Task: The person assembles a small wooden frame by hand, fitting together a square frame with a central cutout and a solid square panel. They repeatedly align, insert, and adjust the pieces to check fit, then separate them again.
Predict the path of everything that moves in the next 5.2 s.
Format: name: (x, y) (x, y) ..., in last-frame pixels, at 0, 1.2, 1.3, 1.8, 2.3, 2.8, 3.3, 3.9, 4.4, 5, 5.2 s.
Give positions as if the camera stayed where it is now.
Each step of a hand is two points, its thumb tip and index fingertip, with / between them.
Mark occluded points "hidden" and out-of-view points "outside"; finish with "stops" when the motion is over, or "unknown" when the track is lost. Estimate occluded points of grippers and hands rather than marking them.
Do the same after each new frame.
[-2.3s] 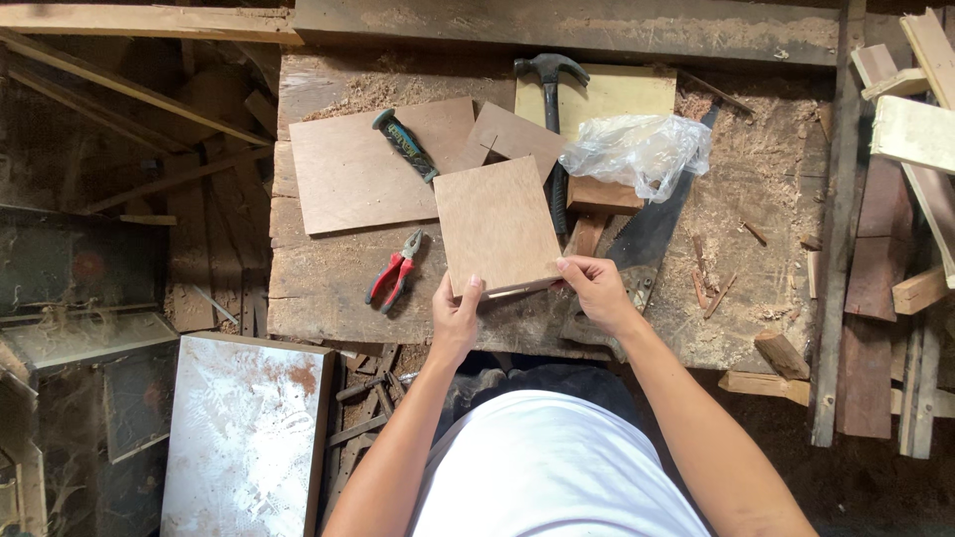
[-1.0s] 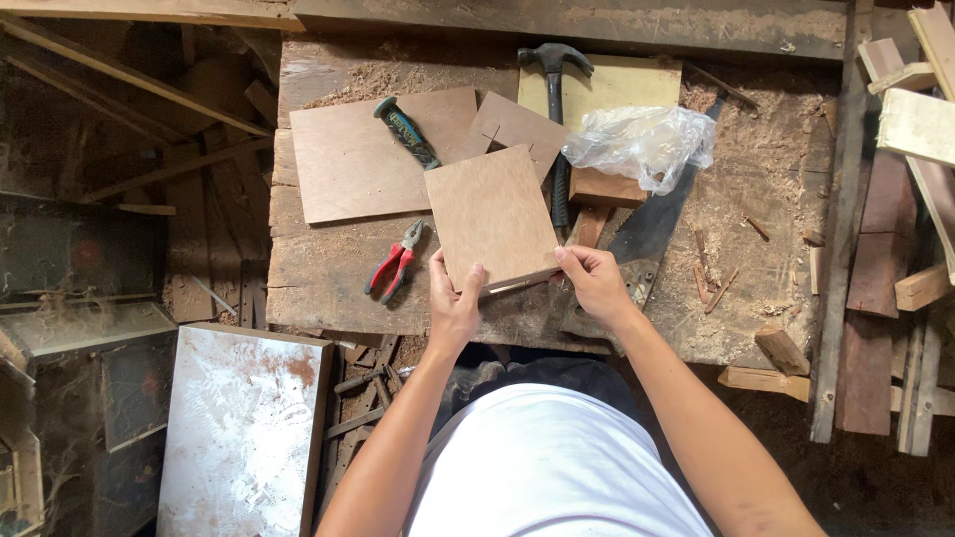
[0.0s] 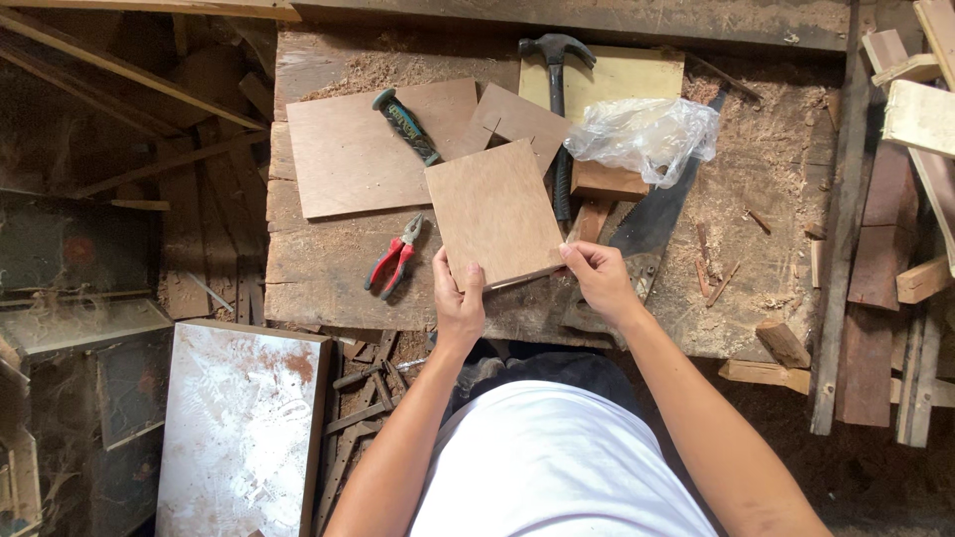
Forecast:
right hand: (562, 247)/(553, 263) (555, 238)/(544, 223) (555, 241)/(546, 223) (562, 266)/(567, 247) (559, 271)/(568, 246) (559, 272)/(568, 245) (554, 270)/(565, 238) (522, 267)/(520, 228) (545, 241)/(534, 223) (527, 255)/(523, 231) (523, 257)/(514, 247)

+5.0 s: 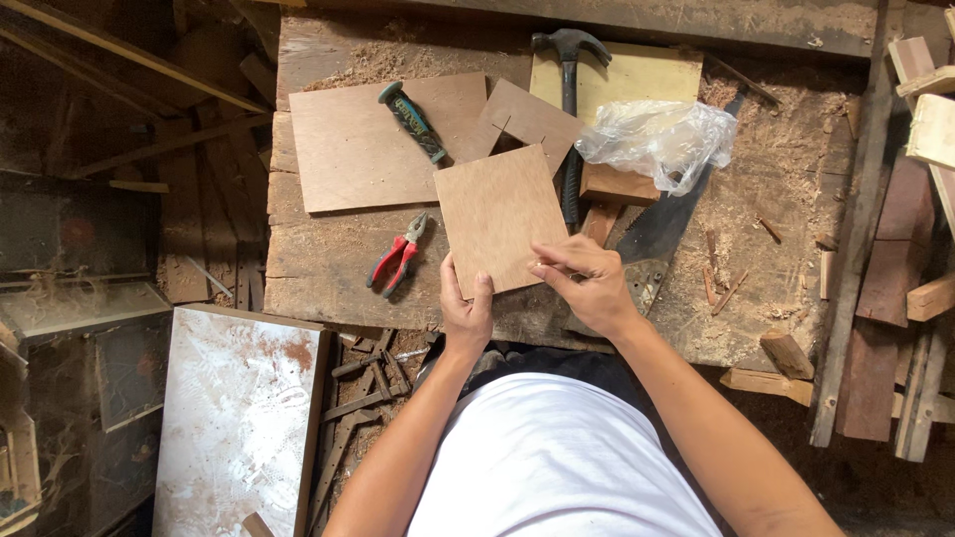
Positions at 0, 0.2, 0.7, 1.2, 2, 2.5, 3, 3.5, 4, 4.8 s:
right hand: (537, 271)/(534, 247) (533, 273)/(524, 262) (526, 281)/(521, 270) (525, 283)/(520, 272) (527, 285)/(520, 272) (526, 288)/(521, 276) (524, 296)/(520, 282) (526, 300)/(524, 289) (526, 300)/(528, 292) (525, 305)/(528, 298)

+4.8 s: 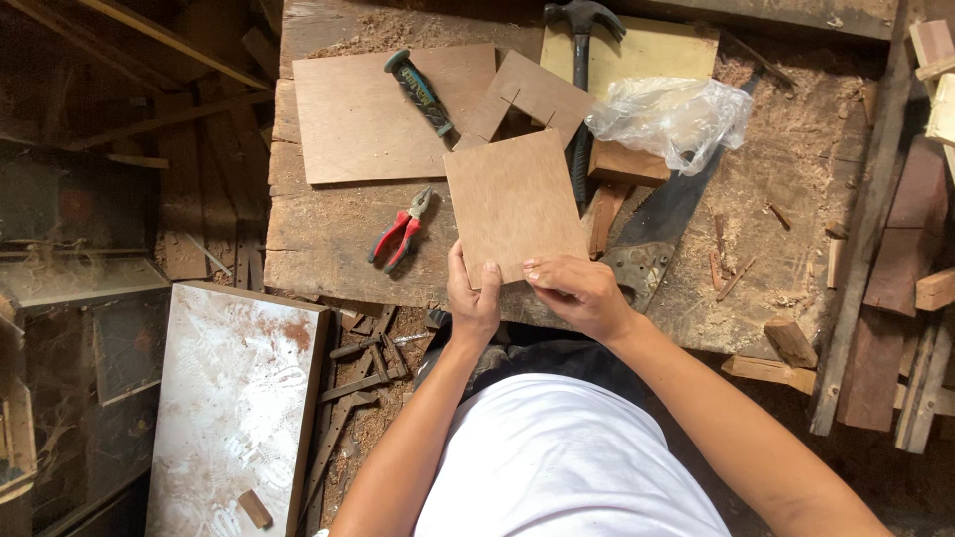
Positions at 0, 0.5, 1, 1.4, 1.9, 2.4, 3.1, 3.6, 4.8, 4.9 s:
solid square plywood panel: (515, 206) (515, 204) (516, 204) (519, 202) (516, 205) (502, 188) (480, 179) (474, 195) (484, 222) (484, 221)
left hand: (493, 264)/(475, 236) (491, 262)/(474, 234) (493, 261)/(474, 232) (494, 260)/(475, 232) (492, 262)/(475, 234) (482, 249)/(465, 222) (447, 250)/(436, 221) (457, 256)/(437, 233) (464, 267)/(460, 249) (464, 266)/(458, 248)
right hand: (534, 289)/(537, 282) (538, 287)/(538, 278) (534, 287)/(537, 280) (537, 285)/(535, 279) (590, 248)/(596, 249) (568, 254)/(576, 251) (564, 267)/(570, 249) (541, 251)/(546, 257) (530, 261)/(526, 255) (537, 243)/(532, 240)

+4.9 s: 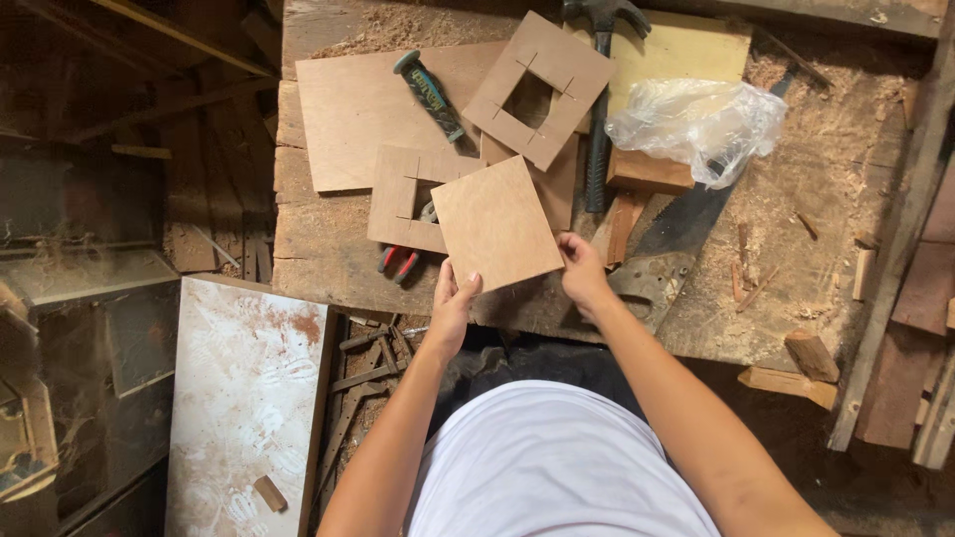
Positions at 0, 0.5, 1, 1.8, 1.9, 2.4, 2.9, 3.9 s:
solid square plywood panel: (497, 225) (513, 231) (529, 229) (510, 190) (510, 189) (513, 192) (521, 198) (522, 197)
left hand: (477, 273)/(471, 254) (496, 273)/(490, 257) (498, 260)/(494, 248) (506, 258)/(462, 200) (500, 250)/(459, 199) (484, 252)/(464, 236) (489, 263)/(496, 255) (491, 266)/(495, 253)
right hand: (551, 247)/(546, 244) (554, 271)/(554, 267) (567, 275)/(568, 273) (552, 242)/(556, 240) (545, 244)/(549, 242) (540, 247)/(546, 245) (546, 266)/(550, 262) (544, 269)/(547, 265)

